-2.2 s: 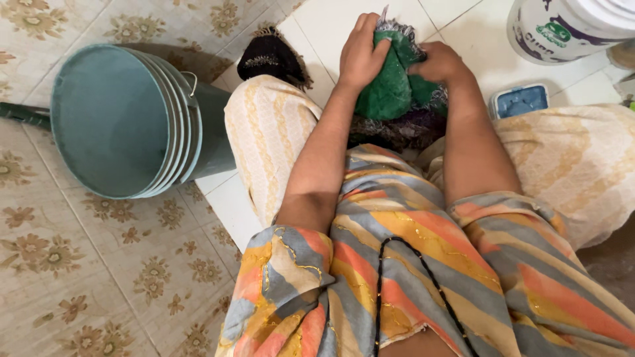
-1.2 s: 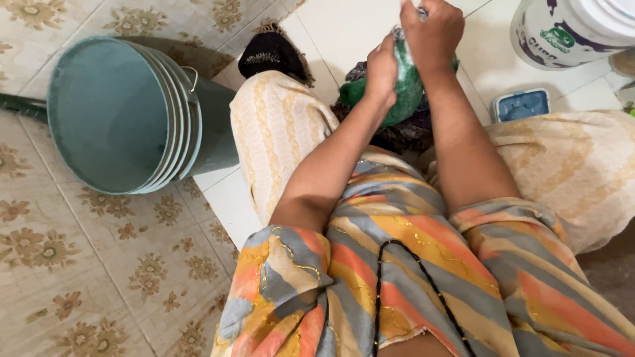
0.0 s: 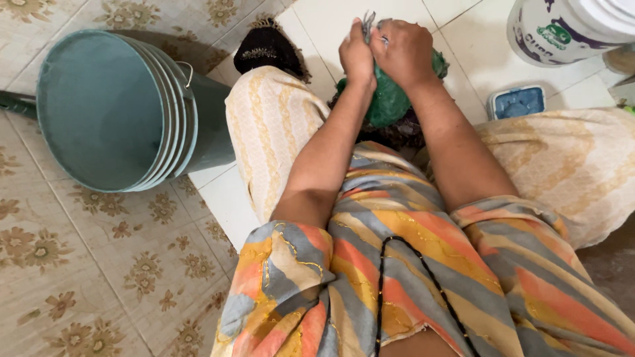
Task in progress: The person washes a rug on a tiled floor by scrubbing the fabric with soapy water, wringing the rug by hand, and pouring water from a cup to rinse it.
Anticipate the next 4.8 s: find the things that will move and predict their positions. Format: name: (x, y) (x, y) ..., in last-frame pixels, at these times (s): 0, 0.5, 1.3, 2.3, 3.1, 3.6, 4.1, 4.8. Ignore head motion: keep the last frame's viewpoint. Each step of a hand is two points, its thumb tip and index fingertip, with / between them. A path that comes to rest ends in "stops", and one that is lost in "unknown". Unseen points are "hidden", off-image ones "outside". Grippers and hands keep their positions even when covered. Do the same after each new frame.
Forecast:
shaggy rug with green backing: (390, 87) (393, 84) (388, 84) (395, 83) (393, 71) (408, 32) (422, 38) (407, 55)
left hand: (357, 22)/(373, 30) (371, 28)/(382, 45) (361, 25)/(375, 36) (378, 34)/(390, 36) (362, 10)/(378, 15) outside outside outside
right hand: (374, 31)/(385, 38) (389, 25)/(399, 34) (384, 34)/(390, 39) (397, 30)/(401, 33) (409, 84)/(416, 49) unknown

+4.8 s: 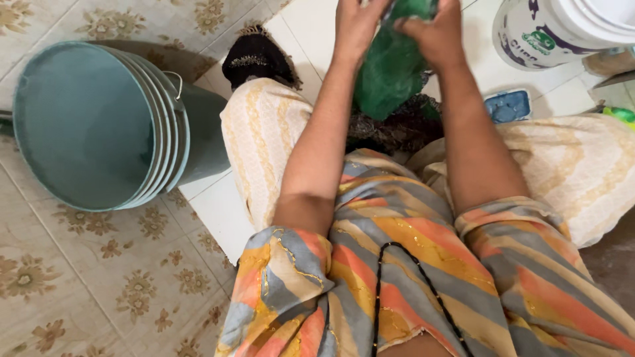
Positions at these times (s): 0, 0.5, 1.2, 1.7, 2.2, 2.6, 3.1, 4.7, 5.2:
shaggy rug with green backing: (393, 60) (414, 42) (422, 14) (432, 30) (437, 25) (431, 22) (421, 30) outside outside
right hand: (398, 25)/outside outside outside outside unknown

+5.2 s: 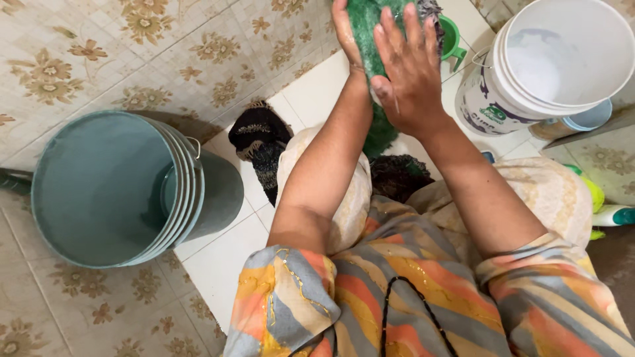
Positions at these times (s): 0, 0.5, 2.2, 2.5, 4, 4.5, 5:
shaggy rug with green backing: (382, 64) (404, 79) (426, 82) (413, 64) hidden (459, 91) (426, 81)
left hand: outside (364, 4)/(391, 1) (433, 38)/(437, 26) (372, 5)/(391, 3) (425, 75)/(410, 24) (450, 128)/(443, 68) (383, 54)/(392, 34)
right hand: (374, 73)/(375, 22) (412, 19)/outside (436, 14)/(434, 11) (392, 58)/(430, 7) unknown

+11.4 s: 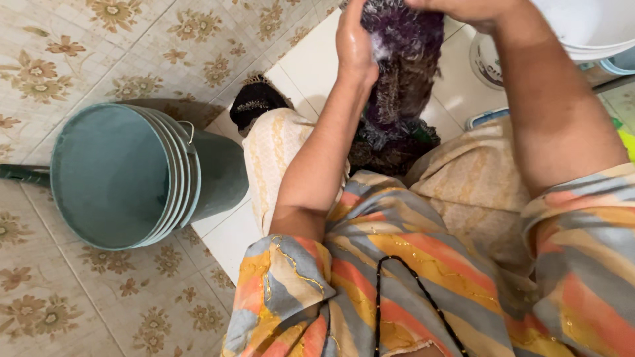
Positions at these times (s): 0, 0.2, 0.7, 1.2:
shaggy rug with green backing: (402, 60) (397, 68) (386, 54) (424, 60)
left hand: outside outside outside (357, 16)/(341, 20)
right hand: (419, 28)/(423, 18) (436, 70)/(448, 42) (425, 45)/(416, 30) (438, 14)/(443, 12)

